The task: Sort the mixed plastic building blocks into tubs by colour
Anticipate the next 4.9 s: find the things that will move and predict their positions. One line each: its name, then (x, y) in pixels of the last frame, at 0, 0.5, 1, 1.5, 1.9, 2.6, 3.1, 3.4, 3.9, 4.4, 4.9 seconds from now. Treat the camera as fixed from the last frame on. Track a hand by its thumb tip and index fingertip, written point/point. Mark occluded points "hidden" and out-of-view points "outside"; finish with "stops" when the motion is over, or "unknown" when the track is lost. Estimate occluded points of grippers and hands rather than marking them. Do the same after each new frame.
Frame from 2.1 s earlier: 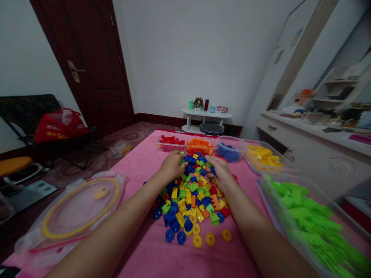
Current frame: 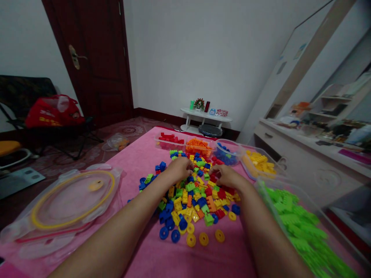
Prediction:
left hand: (191, 173)/(194, 169) (190, 171)/(190, 168) (186, 166)/(191, 166) (195, 157)/(195, 164) (184, 162)/(183, 164) (180, 187)/(180, 180) (178, 181)/(180, 181) (176, 179)/(178, 177) (179, 181)/(175, 176) (193, 159)/(193, 162) (192, 154)/(198, 162)
right hand: (221, 183)/(210, 176) (219, 183)/(209, 178) (213, 167)/(209, 165) (206, 174)/(203, 172) (216, 183)/(211, 183) unknown

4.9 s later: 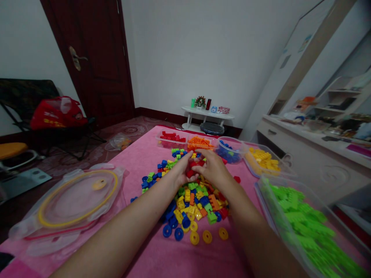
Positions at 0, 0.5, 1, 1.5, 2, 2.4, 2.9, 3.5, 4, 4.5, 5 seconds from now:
handful of red blocks: (194, 168) (173, 130) hidden hidden hidden hidden hidden hidden hidden hidden hidden
handful of red blocks: hidden hidden hidden hidden (200, 166) (199, 166) (195, 168) (201, 169) (189, 156) (176, 135) hidden
left hand: (194, 152)/(201, 160) (172, 123)/(173, 124) (207, 149)/(207, 151) (208, 177)/(212, 179) (204, 160)/(206, 163) (202, 154)/(205, 159) (203, 161)/(204, 163) (205, 158)/(208, 163) (189, 146)/(192, 147) (179, 115)/(179, 124) (190, 154)/(191, 155)
right hand: (197, 164)/(197, 151) (220, 146)/(220, 138) (234, 184)/(232, 179) (234, 170)/(230, 167) (231, 181)/(229, 177) (208, 167)/(208, 164) (229, 186)/(223, 182) (215, 167)/(216, 167) (219, 146)/(218, 148) (225, 143)/(224, 148) (201, 170)/(196, 166)

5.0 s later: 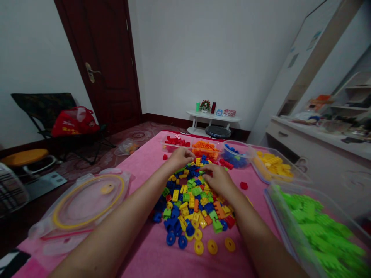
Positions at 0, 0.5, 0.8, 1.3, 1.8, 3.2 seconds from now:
left hand: (194, 159)/(195, 160) (175, 161)/(174, 158) (179, 161)/(181, 163) (166, 166)/(170, 164) (170, 170)/(176, 167) (179, 173)/(178, 170)
right hand: (205, 175)/(200, 171) (199, 179)/(189, 166) (200, 178)/(193, 174) (211, 172)/(208, 167) (199, 180)/(193, 172) (209, 159)/(211, 162)

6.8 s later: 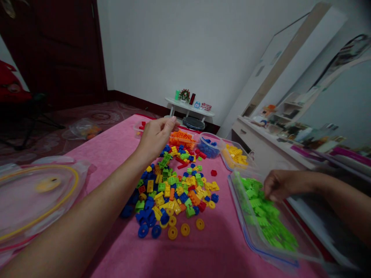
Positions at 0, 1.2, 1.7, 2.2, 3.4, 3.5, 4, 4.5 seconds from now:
pile of mixed building blocks: (171, 189) (171, 189) (174, 182) (173, 187) (179, 186) stops
left hand: (178, 117)/(180, 126) (166, 117)/(170, 122) (151, 109)/(155, 112) (148, 86)/(152, 91) (173, 148)/(164, 143) (173, 148)/(165, 144) (180, 150)/(173, 146) (160, 148)/(157, 146)
right hand: (276, 200)/(272, 196) (226, 119)/(213, 129) (129, 195)/(125, 182) (88, 215)/(88, 197) (195, 152)/(197, 151) (195, 152)/(196, 153) (182, 151)/(182, 148) (200, 152)/(197, 152)

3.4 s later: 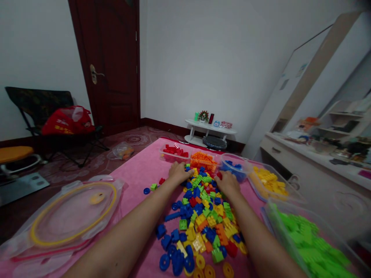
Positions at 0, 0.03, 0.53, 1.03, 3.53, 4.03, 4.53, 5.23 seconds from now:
stack of clear plastic lids: (74, 213) (74, 213) (74, 213) (74, 213) (74, 213) (79, 214) (95, 203) (85, 211)
left hand: (193, 170)/(185, 166) (193, 171)/(186, 167) (200, 173)/(193, 168) (181, 171)/(178, 169) (159, 172)/(167, 163) (91, 192)/(93, 180) (100, 185)/(107, 175) (159, 171)/(164, 166)
right hand: (217, 176)/(219, 174) (216, 175)/(218, 176) (202, 175)/(203, 170) (222, 176)/(218, 175) (145, 237)/(135, 234) (103, 270)/(96, 264) outside (187, 192)/(183, 191)

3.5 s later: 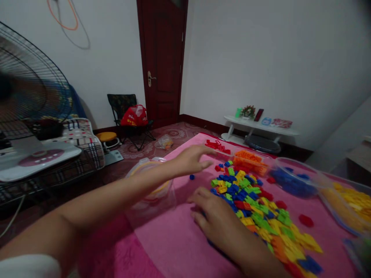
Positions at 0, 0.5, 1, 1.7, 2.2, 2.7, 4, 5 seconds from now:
stack of clear plastic lids: (150, 182) (152, 179) (160, 175) stops
left hand: (210, 161)/(216, 154) (154, 167)/(154, 159) (159, 164)/(162, 157) (208, 160)/(212, 157) (210, 162)/(210, 161) (216, 153)/(217, 153) (226, 179)/(233, 177) (249, 164)/(248, 162)
right hand: (198, 210)/(189, 205) (167, 221)/(163, 215) (129, 229)/(130, 218) (238, 185)/(232, 183) (238, 194)/(232, 193) (199, 184)/(192, 181) (252, 188)/(256, 190) (292, 164)/(294, 167)

